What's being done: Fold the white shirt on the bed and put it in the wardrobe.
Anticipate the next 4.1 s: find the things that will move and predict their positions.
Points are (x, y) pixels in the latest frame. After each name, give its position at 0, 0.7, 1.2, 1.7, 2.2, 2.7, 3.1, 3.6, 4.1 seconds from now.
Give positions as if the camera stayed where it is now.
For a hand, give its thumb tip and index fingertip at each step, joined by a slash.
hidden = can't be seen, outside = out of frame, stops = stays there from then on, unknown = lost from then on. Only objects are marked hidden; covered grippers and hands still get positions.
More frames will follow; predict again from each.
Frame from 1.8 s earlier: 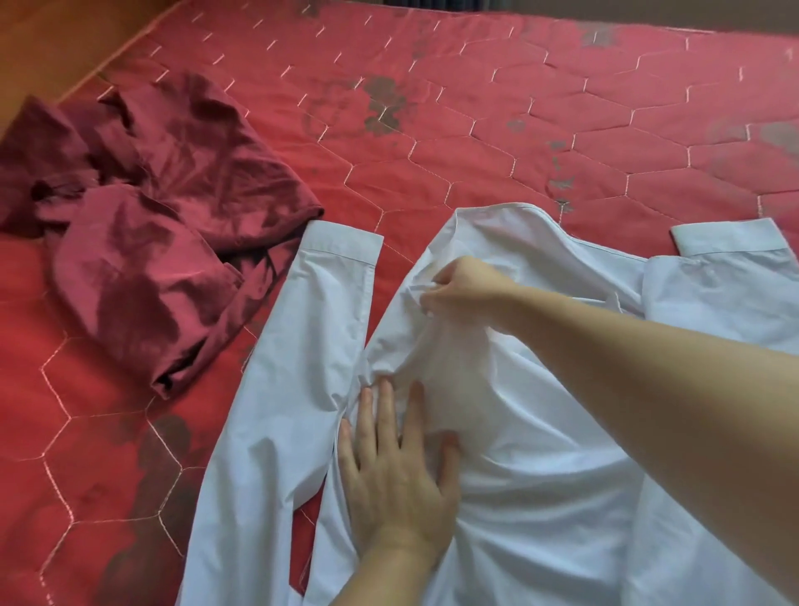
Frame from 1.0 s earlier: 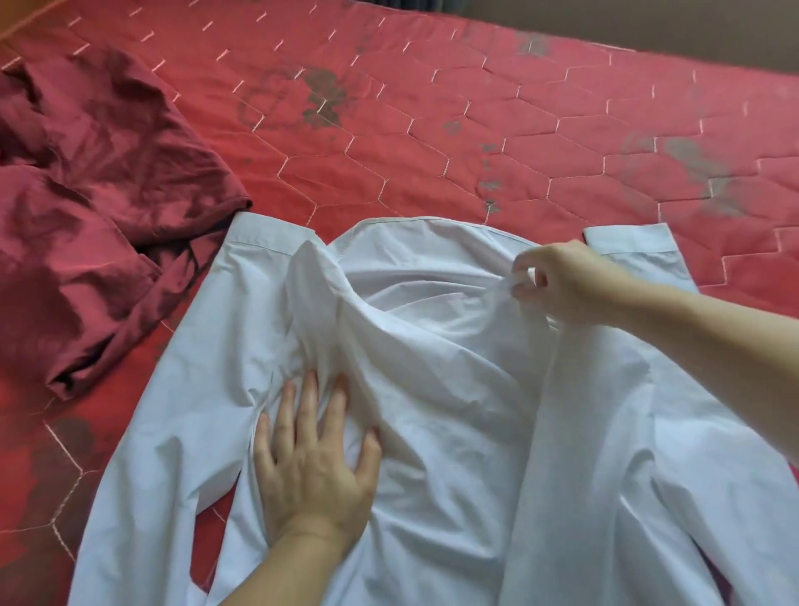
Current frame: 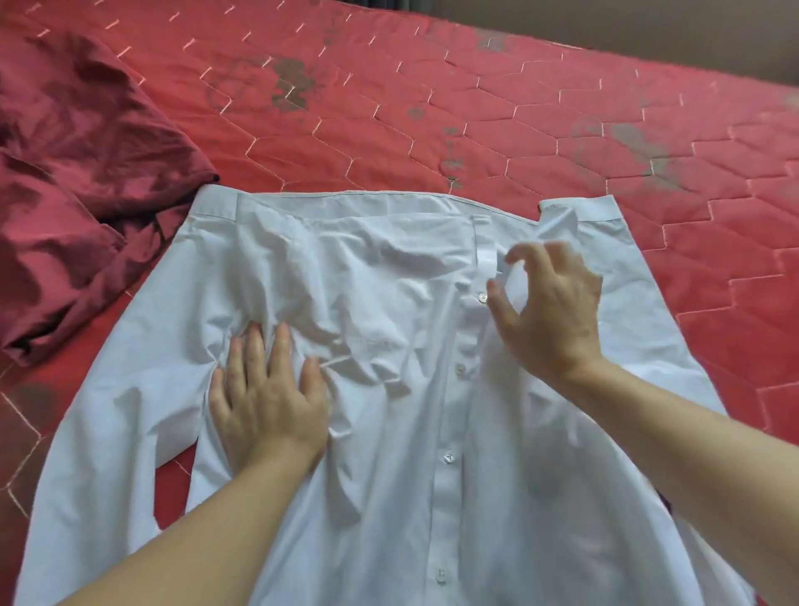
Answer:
white button-up shirt: (412, 462) (393, 478) (393, 440) (409, 495) (451, 605) outside outside (396, 572) (389, 517)
left hand: (309, 360)/(278, 325) (391, 384)/(369, 331) (386, 384)/(359, 345) (380, 372)/(354, 332) outside outside (525, 498)/(526, 511) (431, 510)/(413, 451) (435, 515)/(415, 464)
right hand: (485, 284)/(502, 260) (460, 296)/(451, 290) (423, 230)/(421, 242) (670, 426)/(709, 425) outside (785, 556)/(767, 541) outside/(496, 572) (523, 389)/(555, 330) (510, 248)/(523, 217)

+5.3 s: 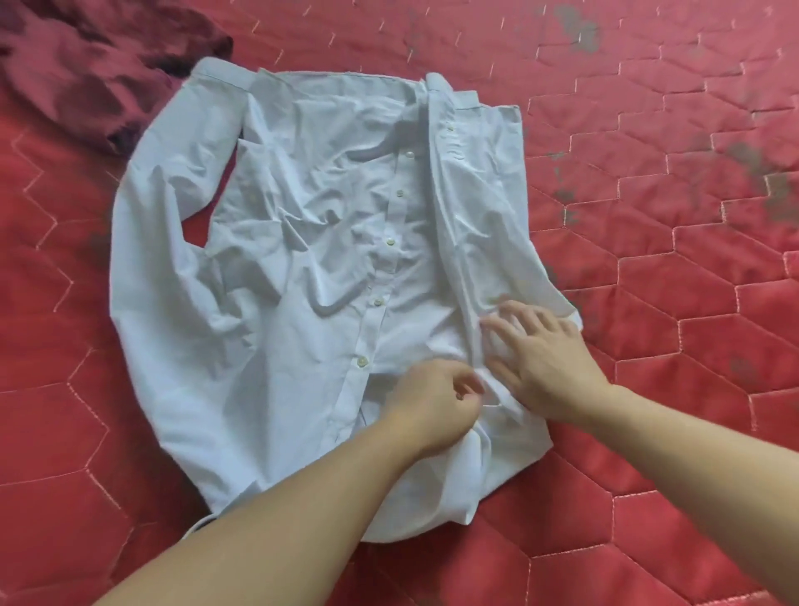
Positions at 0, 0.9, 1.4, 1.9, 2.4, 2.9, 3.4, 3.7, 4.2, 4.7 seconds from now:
white button-up shirt: (362, 306) (323, 270) (345, 276) (364, 277) (363, 279) (368, 273) (366, 247) (337, 239) (333, 275) (330, 294)
left hand: (469, 397)/(488, 396) (213, 286)/(219, 238) (259, 357)/(284, 325) (244, 287)/(281, 256) (238, 267)/(216, 281) (213, 260)/(226, 238) (203, 263)/(218, 230) (194, 253)/(211, 229) (197, 265)/(201, 283) (177, 316)/(149, 279)
right hand: (486, 354)/(481, 316) (148, 206)/(182, 215) (264, 190)/(258, 217) (332, 256)/(345, 240) (367, 195)/(358, 204) (357, 166)/(357, 183) (314, 96)/(314, 104) (290, 142)/(320, 113) (164, 338)/(200, 348) (197, 413)/(216, 413)

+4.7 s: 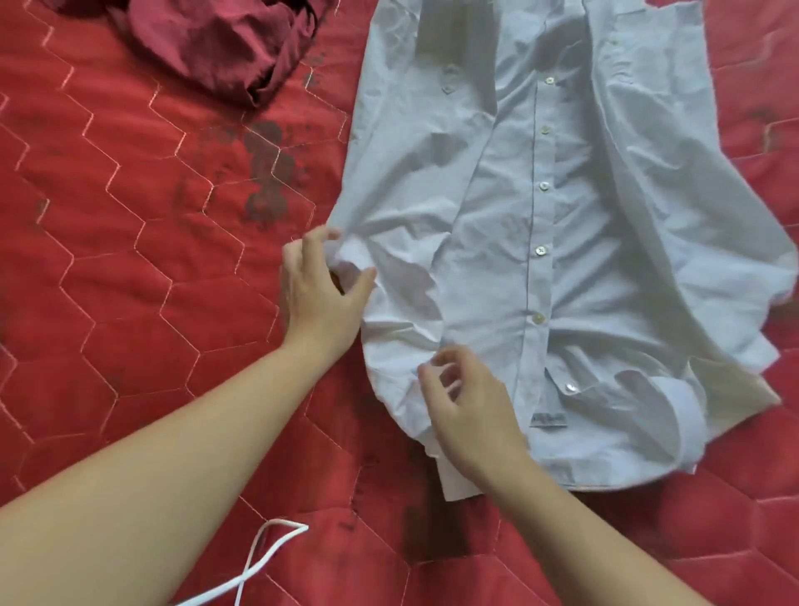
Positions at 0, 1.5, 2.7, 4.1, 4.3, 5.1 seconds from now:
white button-up shirt: (543, 244) (563, 305) (521, 213) (524, 190) (530, 186) (527, 200)
left hand: (371, 273)/(338, 236) (460, 334)/(466, 317) (457, 183)/(439, 141) (332, 237)/(323, 204) (525, 247)/(530, 201) (662, 330)/(669, 266)
right hand: (420, 366)/(426, 365) (724, 268)/(726, 319) (565, 159)/(576, 114) (578, 259)/(600, 210) (709, 268)/(766, 230) (713, 264)/(711, 277)

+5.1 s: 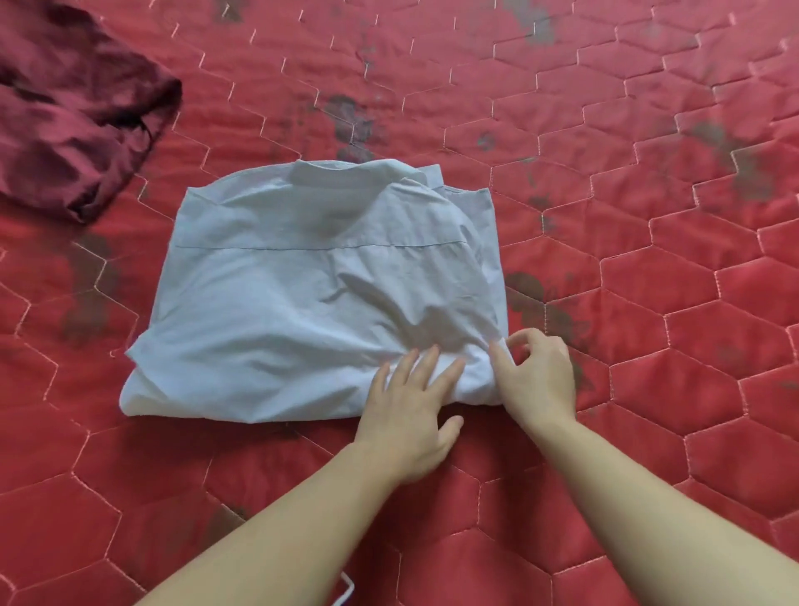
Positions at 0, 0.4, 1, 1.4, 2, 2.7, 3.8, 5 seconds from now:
white button-up shirt: (331, 300) (329, 298) (225, 266) (209, 280) (216, 288) (240, 292) (241, 304) (219, 237)
left hand: (458, 411)/(460, 349) (458, 343)/(458, 323) (197, 271)/(195, 275) (155, 340)/(170, 335) (184, 229)/(209, 242) (174, 259)/(174, 247) (192, 410)/(197, 400) (102, 203)/(102, 209)
right hand: (497, 343)/(503, 353) (469, 345)/(471, 356) (160, 330)/(169, 310) (79, 390)/(121, 370) (172, 316)/(172, 286) (204, 258)/(213, 208) (308, 390)/(323, 372) (273, 174)/(274, 197)

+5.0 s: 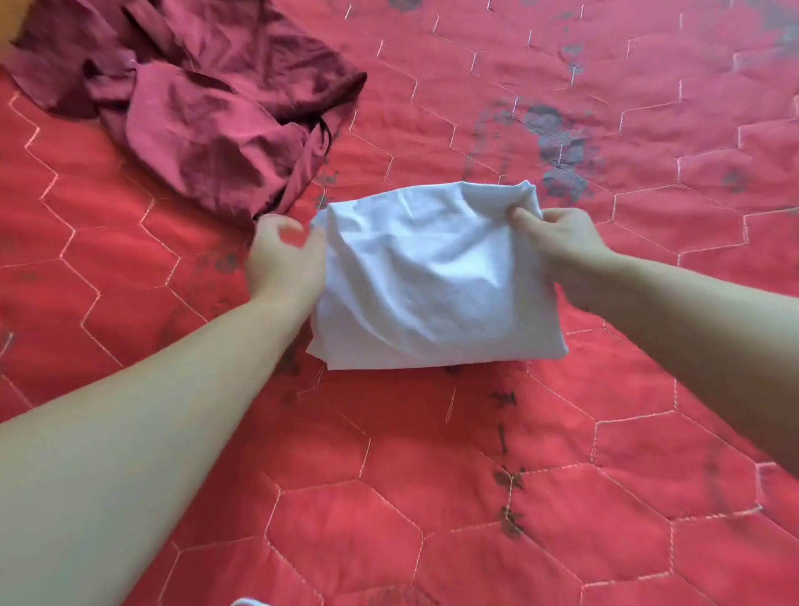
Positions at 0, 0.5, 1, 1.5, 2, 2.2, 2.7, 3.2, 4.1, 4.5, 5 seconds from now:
white button-up shirt: (434, 277) (432, 299) (432, 322) (456, 423) outside outside hidden hidden hidden hidden hidden
left hand: (313, 226)/(306, 230) (413, 270)/(401, 228) (375, 311)/(336, 298) (404, 364)/(377, 402) (414, 539)/(397, 563) unknown
right hand: (511, 210)/(510, 238) (449, 257)/(457, 223) (486, 299)/(515, 276) (521, 359)/(517, 395) (594, 505)/(584, 547) unknown

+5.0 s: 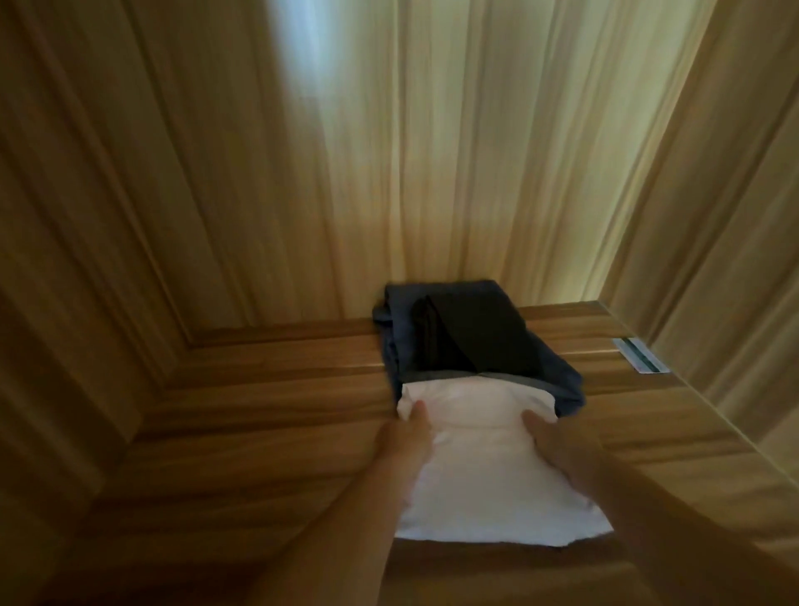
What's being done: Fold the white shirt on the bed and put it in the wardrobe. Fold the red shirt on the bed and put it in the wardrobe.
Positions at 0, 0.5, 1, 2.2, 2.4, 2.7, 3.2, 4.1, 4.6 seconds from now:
white button-up shirt: (487, 465) (500, 492) (510, 504) hidden hidden hidden hidden hidden hidden
left hand: (418, 400)/(420, 427) (484, 445)/(472, 398) (534, 489)/(516, 423) unknown
right hand: (525, 409)/(548, 419) (502, 444)/(506, 403) (658, 550)/(678, 479) unknown

